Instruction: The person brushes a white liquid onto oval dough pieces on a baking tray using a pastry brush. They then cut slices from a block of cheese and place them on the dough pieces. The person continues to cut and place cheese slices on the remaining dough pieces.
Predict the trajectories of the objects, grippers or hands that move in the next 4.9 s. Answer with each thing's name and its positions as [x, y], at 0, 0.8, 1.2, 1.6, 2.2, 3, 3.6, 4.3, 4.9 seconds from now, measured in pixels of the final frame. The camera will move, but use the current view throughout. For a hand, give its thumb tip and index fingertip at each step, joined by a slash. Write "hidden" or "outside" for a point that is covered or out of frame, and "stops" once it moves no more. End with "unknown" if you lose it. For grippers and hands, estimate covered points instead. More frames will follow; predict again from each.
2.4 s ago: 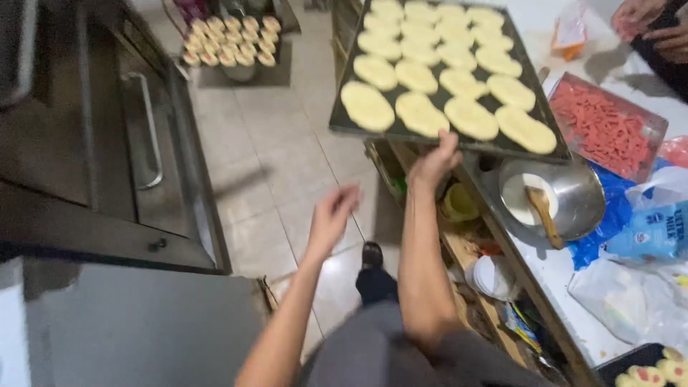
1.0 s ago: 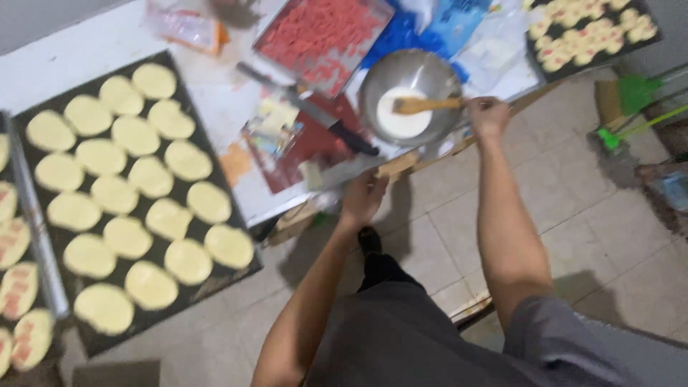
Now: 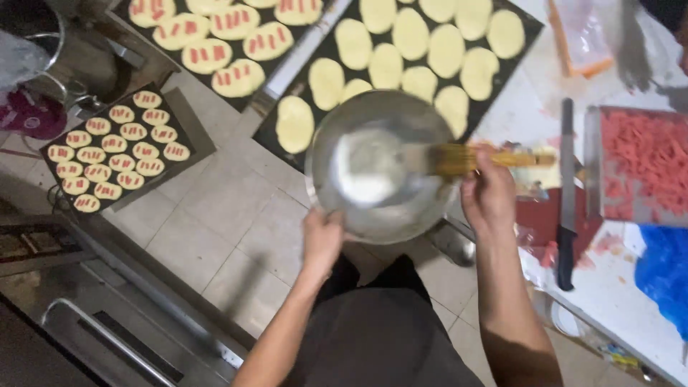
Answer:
steel mixing bowl: [383, 167] [227, 212] [255, 192] [246, 168] [246, 170] [243, 159] [229, 195] [234, 272] [244, 261]
wooden pastry brush: [478, 159] [304, 67] [318, 30] [329, 28] outside outside [392, 100] [288, 98] [348, 126]
left hand: [338, 213]/[347, 203] [252, 271]/[246, 267] [274, 242]/[265, 254] [267, 223]/[262, 234] [263, 233]/[257, 238] [257, 224]/[245, 234] [249, 256]/[241, 255] [254, 311]/[249, 308] [270, 305]/[266, 307]
right hand: [487, 144]/[486, 140] [317, 92]/[317, 90] [302, 56]/[311, 49] [319, 56]/[322, 51] [378, 10]/[378, 13] outside [398, 91]/[400, 74] [294, 97]/[288, 92] [376, 120]/[363, 121]

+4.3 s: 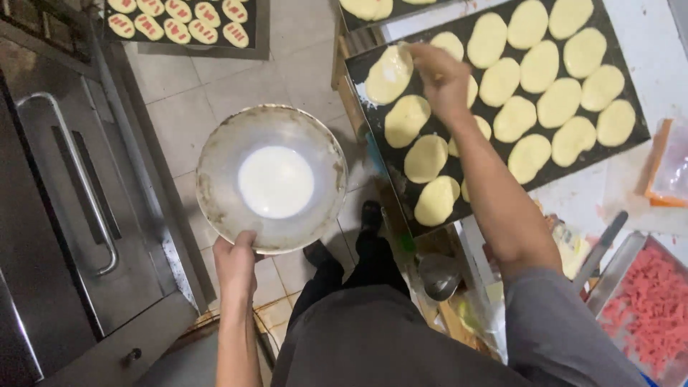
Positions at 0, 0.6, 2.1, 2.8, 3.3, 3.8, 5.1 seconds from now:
steel mixing bowl: [272, 180] [276, 182] [283, 168] [309, 162] [366, 160] [361, 159] [328, 155]
wooden pastry brush: [414, 56] [443, 123] [485, 135] [538, 168] [474, 179] [497, 202] [560, 145]
left hand: [254, 227]/[245, 221] [269, 231]/[260, 229] [275, 220]/[261, 219] [291, 208]/[269, 207] [330, 202]/[320, 195] [331, 196]/[329, 186] [291, 205]/[293, 192]
right hand: [415, 59]/[413, 51] [463, 130]/[451, 123] [456, 160]/[459, 159] [496, 172]/[500, 181] [444, 188]/[446, 180] [497, 202]/[491, 192] [540, 142]/[537, 151]

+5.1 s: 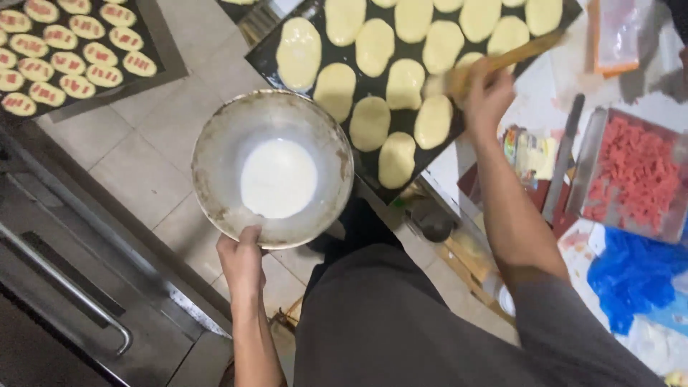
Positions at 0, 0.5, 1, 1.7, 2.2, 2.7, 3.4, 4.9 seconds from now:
steel mixing bowl: [273, 170] [277, 116] [328, 43] [241, 13] [299, 11] outside outside outside
wooden pastry brush: [495, 65] [517, 19] [357, 37] [469, 19] outside outside outside [543, 16]
left hand: [256, 234]/[255, 219] [260, 163]/[256, 159] [284, 91]/[288, 91] [190, 48]/[202, 48] [237, 43]/[239, 35] [200, 5]/[207, 14] outside/[216, 2] outside
right hand: [475, 69]/[476, 78] [509, 14]/[510, 23] [360, 44]/[369, 49] [472, 7]/[471, 20] outside outside outside [527, 9]/[555, 16]

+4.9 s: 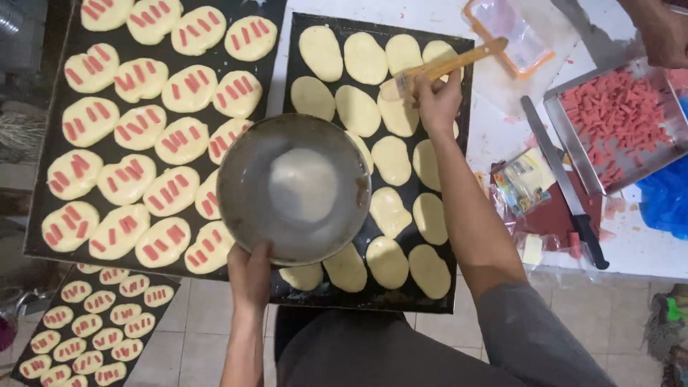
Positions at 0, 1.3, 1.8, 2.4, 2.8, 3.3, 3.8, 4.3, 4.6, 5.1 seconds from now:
steel mixing bowl: [295, 189] [310, 148] [295, 155] [310, 149] [322, 125] [236, 170] [227, 170] [249, 170] [260, 169] [278, 167]
wooden pastry brush: [446, 67] [487, 99] [516, 112] [531, 129] [353, 116] outside [380, 30] [410, 2] [468, 41] [464, 41]
left hand: [266, 243]/[273, 239] [272, 193]/[267, 183] [258, 207]/[254, 191] [271, 189]/[268, 184] [278, 174]/[277, 184] [202, 226]/[199, 231] [197, 225]/[173, 239] [217, 227]/[219, 231] [227, 221]/[214, 234] [245, 218]/[222, 233]
right hand: [430, 72]/[455, 57] [459, 93]/[478, 85] [492, 109]/[520, 104] [500, 123]/[520, 121] [333, 135]/[351, 138] [361, 5]/outside [363, 30]/[378, 21] [398, 18]/[413, 4] [437, 38]/[450, 31] [452, 48]/[462, 41]

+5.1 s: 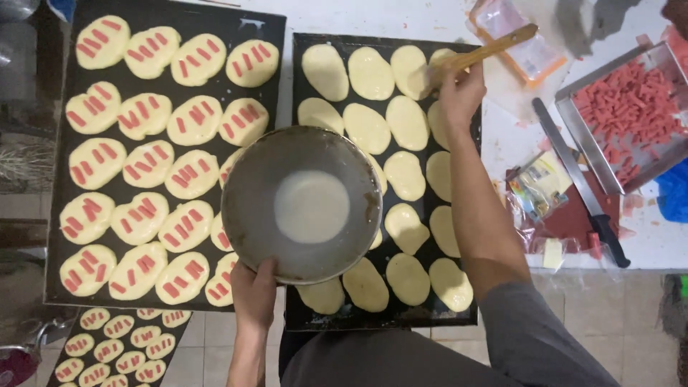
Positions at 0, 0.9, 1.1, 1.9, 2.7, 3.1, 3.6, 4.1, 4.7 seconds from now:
steel mixing bowl: [301, 205] [342, 169] [328, 186] [302, 237] [349, 283] [518, 290] outside outside outside
wooden pastry brush: [478, 55] [510, 35] [522, 45] [500, 70] [504, 124] [615, 315] outside outside outside
clear wrapper with small cheese piece: [553, 254] [553, 254] [553, 254] [553, 254] [553, 254] [553, 254] [553, 254] [545, 243] [553, 227]
left hand: [272, 261]/[251, 280] [315, 224]/[295, 237] [304, 242]/[305, 247] [288, 303]/[288, 293] [337, 347]/[322, 330] [503, 322]/[486, 322] outside/[670, 267] [539, 254]/[525, 244] [532, 236]/[526, 243]
right hand: [466, 63]/[476, 54] [489, 45]/[497, 35] [498, 55]/[507, 43] [471, 81]/[482, 72] [497, 144]/[500, 138] [636, 333]/[648, 315] outside [674, 305]/[663, 297] [579, 237]/[576, 240]

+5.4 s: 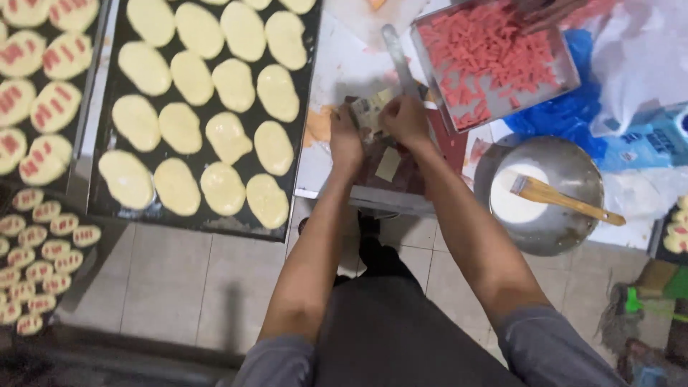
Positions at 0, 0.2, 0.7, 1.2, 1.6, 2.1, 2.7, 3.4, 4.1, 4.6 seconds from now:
printed plastic cheese packet: [371, 113] [366, 125] [365, 121] [346, 109] stops
stack of cheese slices: hidden [370, 111] [412, 106] [376, 150] [381, 154] stops
single wrapped cheese slice: hidden hidden hidden [325, 150] [273, 185] [230, 213] [224, 248] [302, 283] [256, 308] [206, 296]
left hand: [369, 131]/[346, 107] [362, 137]/[339, 115] [367, 125]/[347, 105] [309, 160]/[309, 159] [260, 178]/[271, 186] [231, 206]/[243, 213] [234, 257]/[227, 242] [283, 274]/[294, 273] [236, 298]/[244, 287] [211, 286]/[210, 281]
right hand: [381, 119]/[387, 113] [371, 115]/[383, 105] [427, 98]/[440, 87] [378, 137]/[393, 114] [286, 189]/[279, 189] [224, 226]/[234, 217] [237, 224]/[236, 217] [303, 238]/[300, 245] [257, 285]/[259, 288] [192, 285]/[203, 281]

